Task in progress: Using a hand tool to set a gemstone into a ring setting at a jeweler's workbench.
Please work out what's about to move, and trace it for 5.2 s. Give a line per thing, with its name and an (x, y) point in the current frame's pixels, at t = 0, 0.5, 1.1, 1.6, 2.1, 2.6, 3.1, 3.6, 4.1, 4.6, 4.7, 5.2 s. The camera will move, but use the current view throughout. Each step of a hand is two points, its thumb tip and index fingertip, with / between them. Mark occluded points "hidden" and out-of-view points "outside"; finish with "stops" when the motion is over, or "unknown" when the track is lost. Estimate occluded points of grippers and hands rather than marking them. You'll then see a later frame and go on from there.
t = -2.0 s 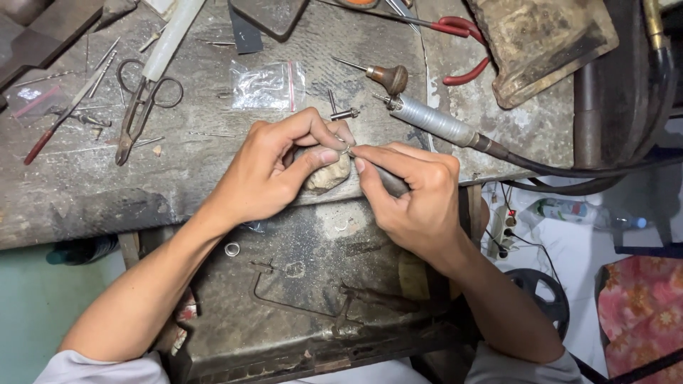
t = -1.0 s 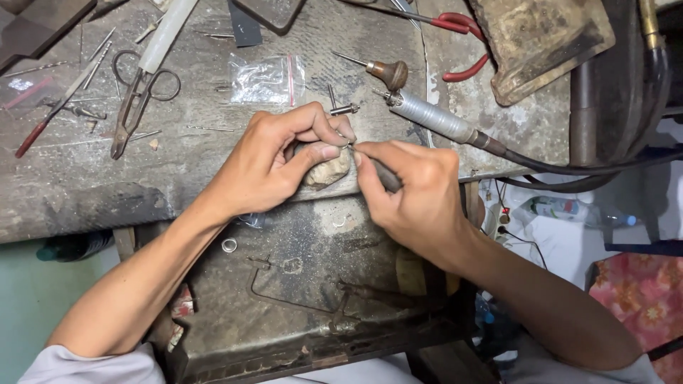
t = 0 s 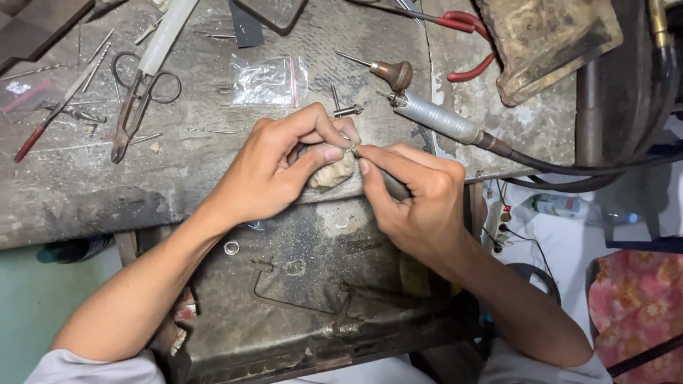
left hand: (337, 149)/(339, 149) (339, 151)/(342, 149) (340, 151)/(338, 151) (339, 151)/(341, 149) (338, 150)/(340, 150) (340, 151)/(340, 149) (341, 150)/(341, 150) (342, 154)/(340, 151) (335, 147)/(337, 152) (341, 149)/(344, 147) (339, 147)/(345, 146) (341, 150)/(356, 126)
right hand: (365, 158)/(355, 148) (366, 157)/(356, 150) (365, 157)/(356, 152) (363, 158)/(355, 149) (366, 157)/(356, 152) (366, 157)/(353, 152) (366, 160)/(355, 151) (364, 161)/(359, 154) (363, 161)/(354, 150) (361, 171)/(359, 156) (360, 168)/(358, 148) (356, 163)/(357, 133)

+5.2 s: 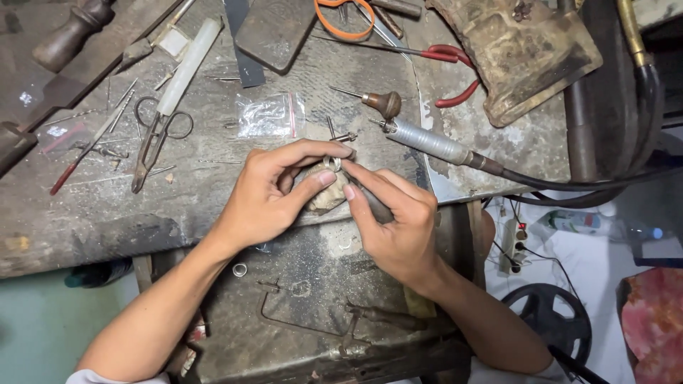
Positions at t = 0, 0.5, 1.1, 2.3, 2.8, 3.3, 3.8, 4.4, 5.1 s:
small silver ring: (332, 164) (332, 168) (334, 174) stops
dark-handled stone setting tool: (374, 203) (371, 205) (373, 210) (377, 205) (379, 201) (379, 200) (380, 196) (382, 189) (381, 189)
left hand: (333, 175)/(346, 153) (333, 177)/(327, 171) (326, 177)/(336, 170) (329, 181)/(333, 177) stops
right hand: (348, 187)/(347, 159) (347, 187)/(349, 164) (352, 188)/(348, 171) (355, 186)/(345, 176) (354, 183)/(346, 176) (355, 184)/(342, 171) (358, 181)/(346, 175) (359, 178)/(346, 178) (357, 179)/(350, 179)

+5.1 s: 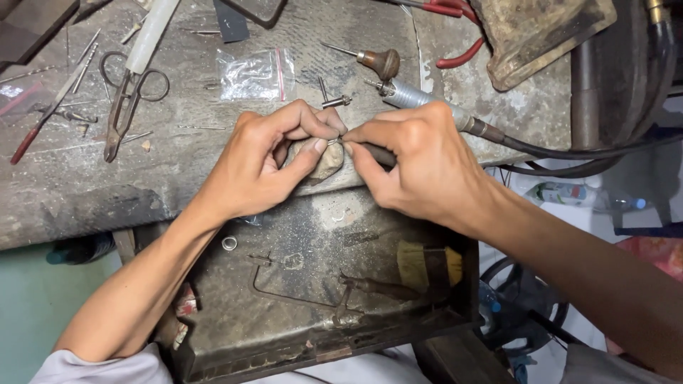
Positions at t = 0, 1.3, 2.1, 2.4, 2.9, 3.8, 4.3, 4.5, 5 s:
dark-handled stone setting tool: (379, 154) (354, 151) (410, 140) (399, 154) (375, 177) stops
left hand: (319, 149)/(324, 142) (319, 149)/(326, 140) (324, 135)/(332, 134) (322, 132)/(332, 131) (317, 133)/(328, 132) (323, 129)/(333, 126) stops
right hand: (353, 142)/(346, 143) (361, 132)/(377, 156) (384, 141)/(373, 127) (382, 153)/(365, 139) (354, 161)/(356, 139) (349, 155)/(347, 132) (349, 154)/(345, 129) stops

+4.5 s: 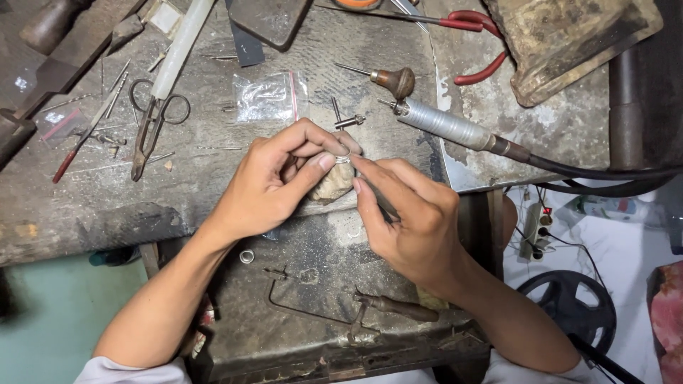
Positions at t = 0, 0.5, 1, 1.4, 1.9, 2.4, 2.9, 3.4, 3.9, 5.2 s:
dark-handled stone setting tool: (382, 199) (382, 199) (385, 196) (387, 196) (388, 194) (388, 194) (383, 194) (356, 167) (379, 190) (389, 196)
right hand: (359, 178)/(354, 156) (359, 180)/(351, 155) (359, 179)/(350, 153) (361, 179)/(347, 153) (359, 176)/(348, 152) (357, 177)/(348, 153) (360, 177)/(346, 153) (364, 173)/(367, 183) (352, 174)/(344, 159) (363, 176)/(354, 149)

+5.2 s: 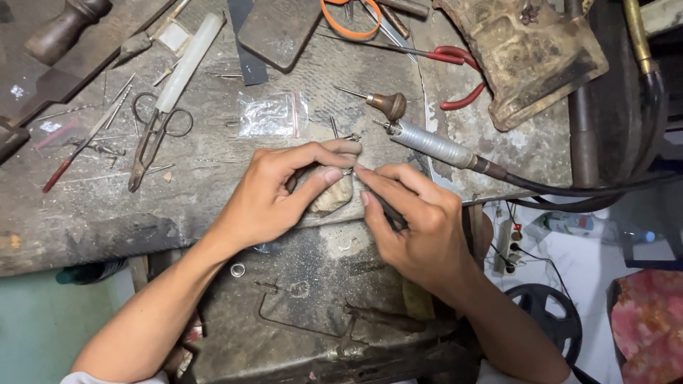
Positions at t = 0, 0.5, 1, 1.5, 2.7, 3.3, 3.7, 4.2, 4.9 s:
left hand: (338, 175)/(353, 165) (334, 180)/(340, 173) (333, 181)/(334, 177) (333, 179)/(335, 174) (334, 176)/(337, 176) (332, 176)/(336, 176) (332, 177)/(336, 177) (331, 177)/(339, 178) (333, 177)/(333, 177)
right hand: (364, 190)/(357, 166) (357, 192)/(349, 172) (359, 190)/(349, 172) (359, 190)/(350, 170) (355, 187)/(348, 178) (355, 185)/(349, 175) (357, 184)/(350, 178) (358, 186)/(350, 181) (356, 186)/(348, 174)

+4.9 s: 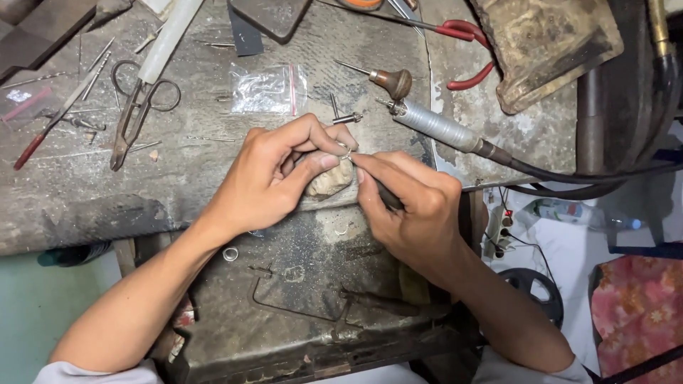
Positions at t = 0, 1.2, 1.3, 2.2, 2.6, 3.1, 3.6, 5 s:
dark-handled stone setting tool: (386, 194) (385, 192) (385, 192) (377, 194) (380, 194) (357, 164) (356, 164) hidden
left hand: (334, 158)/(334, 158) (334, 159)/(341, 158) (333, 158)/(340, 159) (334, 159)/(339, 160) (336, 160)/(339, 162) (335, 159)/(337, 160) (332, 161)/(337, 161) (306, 171)/(304, 174)
right hand: (360, 168)/(351, 155) (361, 164)/(352, 159) (361, 164)/(352, 159) (360, 172)/(357, 161) (362, 170)/(358, 163) (358, 166)/(358, 166) (357, 171)/(358, 169) (323, 168)/(311, 180)

